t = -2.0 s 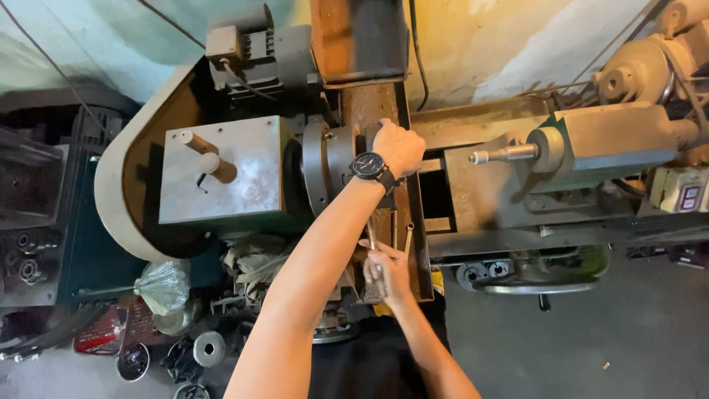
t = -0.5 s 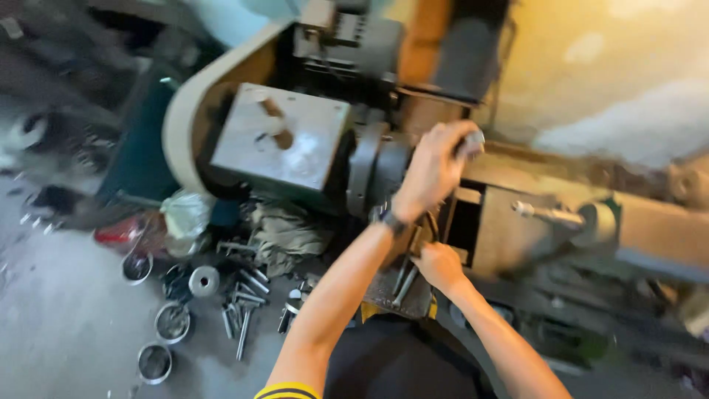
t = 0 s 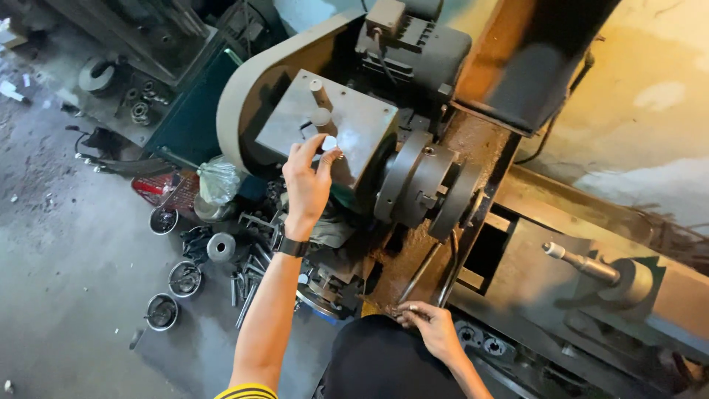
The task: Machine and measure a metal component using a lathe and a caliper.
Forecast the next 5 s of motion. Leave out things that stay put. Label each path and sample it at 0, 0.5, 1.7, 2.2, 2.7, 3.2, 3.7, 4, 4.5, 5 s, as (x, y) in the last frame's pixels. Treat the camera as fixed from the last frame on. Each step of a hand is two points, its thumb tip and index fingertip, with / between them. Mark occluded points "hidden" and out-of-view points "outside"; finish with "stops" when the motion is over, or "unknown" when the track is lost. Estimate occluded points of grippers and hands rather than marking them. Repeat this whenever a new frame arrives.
steel wrench: (393, 311) (474, 259) (475, 260) (472, 240) (483, 255) (480, 230) (439, 281) stops
round lathe chuck: (427, 186) (436, 184) (439, 180) (439, 176) (434, 180) (429, 162) stops
ring-shaped metal lathe dog: hidden (480, 197) (480, 197) (480, 197) (480, 197) (489, 183) (483, 191) (486, 192) (484, 192) (487, 204)
left hand: (335, 151)/(325, 135) (438, 170)/(432, 138) (424, 179)/(411, 148) (434, 150)/(419, 132) (414, 184)/(400, 156) (513, 167)/(497, 159) (499, 183)/(492, 165) (497, 186)/(488, 174) (491, 189)/(483, 175) (493, 220)/(504, 188)
right hand: (410, 315)/(402, 306) (472, 254)/(467, 243) (469, 259)/(480, 237) (462, 238)/(479, 219) (475, 254)/(489, 229) (464, 236)/(492, 212) (469, 256)/(476, 246) (476, 222)/(473, 218) (485, 203)/(482, 201) (519, 225)/(491, 213)

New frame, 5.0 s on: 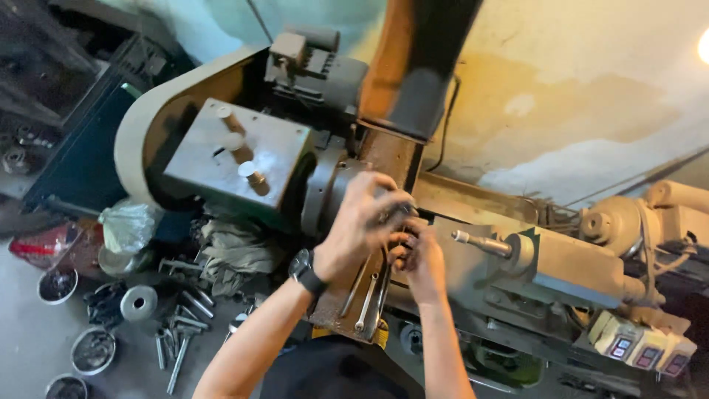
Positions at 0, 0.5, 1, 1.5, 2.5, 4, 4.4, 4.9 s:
splined steel cylinder: (254, 177) (276, 163) (349, 209) (384, 281) (393, 270) (412, 282) stops
ring-shaped metal lathe dog: (397, 216) (290, 272) (276, 266) (358, 265) (385, 261) (402, 280) (404, 283) (400, 288)
left hand: (404, 230)/(408, 200) (292, 276)/(298, 271) (250, 265)/(273, 247) (353, 262)/(365, 247) (391, 265)/(394, 248) (401, 286)/(401, 265) (402, 291)/(402, 268) (392, 296)/(400, 280)
right hand: (429, 231)/(405, 224) (266, 205)/(252, 166) (332, 210)/(322, 201) (385, 287)/(396, 265) (394, 272)/(398, 258) (450, 264)/(417, 270) (452, 263)/(422, 272) (451, 264)/(423, 278)

